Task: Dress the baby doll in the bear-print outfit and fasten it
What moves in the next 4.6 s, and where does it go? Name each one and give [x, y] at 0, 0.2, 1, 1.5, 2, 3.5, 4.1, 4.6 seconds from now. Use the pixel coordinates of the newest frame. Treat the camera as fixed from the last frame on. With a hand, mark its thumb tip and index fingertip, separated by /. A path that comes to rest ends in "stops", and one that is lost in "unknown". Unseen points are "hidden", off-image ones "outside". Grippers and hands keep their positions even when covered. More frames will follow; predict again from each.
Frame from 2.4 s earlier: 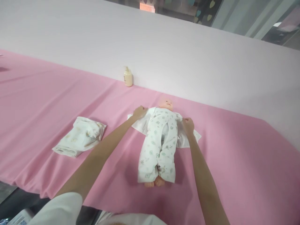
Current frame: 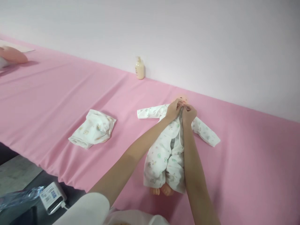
left hand: [183, 104]/[183, 103] [182, 105]/[183, 104] [180, 106]/[181, 105] [180, 106]/[179, 106] [175, 112]/[177, 112] [180, 113]/[182, 114] stops
right hand: [185, 107]/[183, 104] [186, 106]/[184, 104] [183, 107]/[181, 107] [183, 108]/[181, 109] [179, 116]/[181, 116] [184, 114]/[181, 114] stops

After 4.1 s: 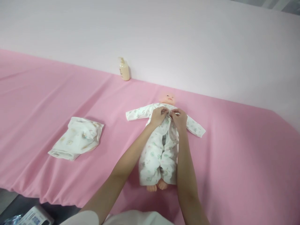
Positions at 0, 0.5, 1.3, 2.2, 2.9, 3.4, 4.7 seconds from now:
white printed baby jacket: [167, 121] [166, 121] [166, 121] [167, 121] [165, 122] [166, 125] [165, 127]
left hand: [167, 111]/[169, 112] [167, 111]/[169, 111] [167, 111]/[166, 108] [167, 122]/[170, 124] [168, 123]/[169, 123] [166, 123]/[168, 122] [164, 125]/[164, 119]
right hand: [172, 112]/[170, 112] [171, 113]/[168, 111] [169, 113]/[170, 111] [171, 123]/[171, 126] [171, 124]/[170, 119] [170, 126]/[168, 123] [169, 127]/[165, 126]

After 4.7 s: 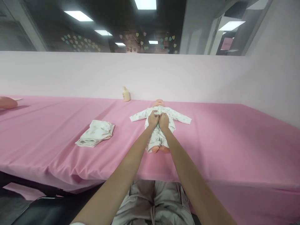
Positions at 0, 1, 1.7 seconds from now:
left hand: [158, 116]/[158, 112] [158, 117]/[157, 113] [156, 129]/[152, 121]

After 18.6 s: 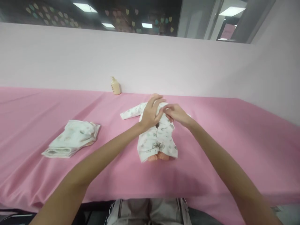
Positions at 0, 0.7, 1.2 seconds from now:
left hand: [162, 108]/[163, 103] [157, 101]/[156, 104] [157, 99]/[156, 103]

